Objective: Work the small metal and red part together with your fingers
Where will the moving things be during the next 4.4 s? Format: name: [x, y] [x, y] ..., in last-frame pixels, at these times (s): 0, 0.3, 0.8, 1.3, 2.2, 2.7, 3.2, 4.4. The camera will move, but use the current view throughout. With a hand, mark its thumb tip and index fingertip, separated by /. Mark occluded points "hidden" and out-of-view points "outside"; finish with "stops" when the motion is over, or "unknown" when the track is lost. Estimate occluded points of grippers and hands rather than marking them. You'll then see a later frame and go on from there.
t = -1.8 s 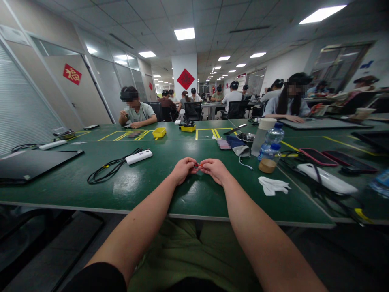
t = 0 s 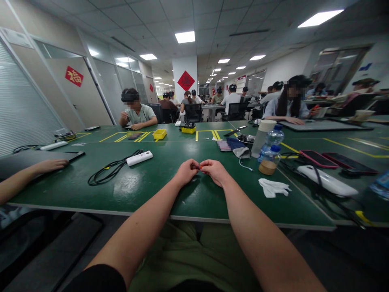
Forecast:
small metal and red part: [199, 167] [200, 167] [199, 166] [200, 167] [199, 166] [199, 165] [199, 165] [201, 159]
left hand: [198, 172]/[199, 168] [200, 172]/[200, 167] [199, 168]/[198, 163] [200, 168]/[197, 165] [199, 170]/[200, 165] [199, 169]/[200, 164] [199, 168]/[200, 164] [201, 161]/[201, 158]
right hand: [201, 170]/[200, 166] [202, 169]/[201, 165] [201, 167]/[203, 164] [201, 168]/[202, 164] [201, 168]/[201, 164] [202, 167]/[202, 163] [202, 166]/[203, 164] [204, 159]/[206, 158]

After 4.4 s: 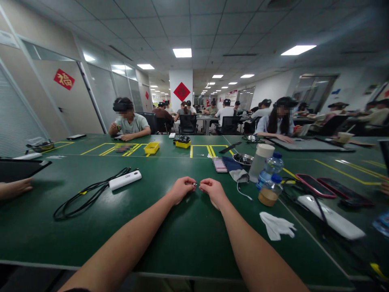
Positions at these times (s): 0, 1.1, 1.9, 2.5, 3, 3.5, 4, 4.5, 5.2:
left hand: [196, 188]/[196, 184] [195, 189]/[199, 186] [196, 186]/[198, 184] [196, 187]/[198, 184] [191, 182]/[191, 180] [193, 183]/[195, 183] [192, 181]/[193, 181] stops
right hand: [200, 186]/[201, 184] [196, 190]/[197, 191] [219, 176]/[221, 169] [214, 171]/[219, 166] [197, 180]/[198, 187] [194, 186]/[196, 185] [199, 181]/[198, 182] [197, 184]/[195, 184] [197, 183]/[195, 186]

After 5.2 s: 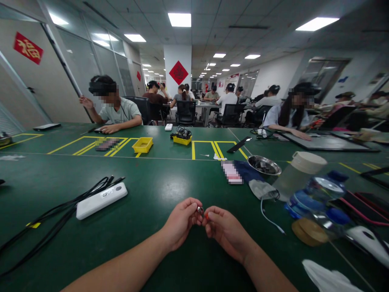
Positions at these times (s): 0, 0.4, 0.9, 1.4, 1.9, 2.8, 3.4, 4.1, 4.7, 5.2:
left hand: [198, 203]/[201, 206] [197, 200]/[200, 204] [203, 210]/[203, 202] [202, 209]/[205, 204] [199, 204]/[199, 205] [200, 209]/[203, 206] [200, 208]/[202, 206] [203, 212]/[204, 204] [205, 213]/[204, 205] [206, 215]/[202, 208]
right hand: [208, 212]/[206, 215] [208, 210]/[207, 212] [208, 207]/[207, 209] [211, 203]/[208, 208] [210, 207]/[209, 210] [209, 209]/[209, 209] [209, 210]/[208, 209] [208, 213]/[209, 208] [207, 213]/[207, 205] [206, 214]/[206, 208]

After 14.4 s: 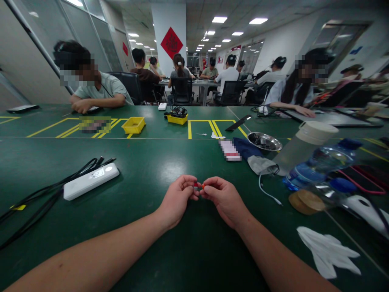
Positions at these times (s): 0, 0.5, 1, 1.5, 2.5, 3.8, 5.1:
right hand: [204, 187]/[205, 185] [204, 191]/[203, 183] [204, 193]/[201, 184] [204, 190]/[201, 185] [206, 184]/[205, 184] [205, 189]/[203, 183] [200, 193]/[201, 187]

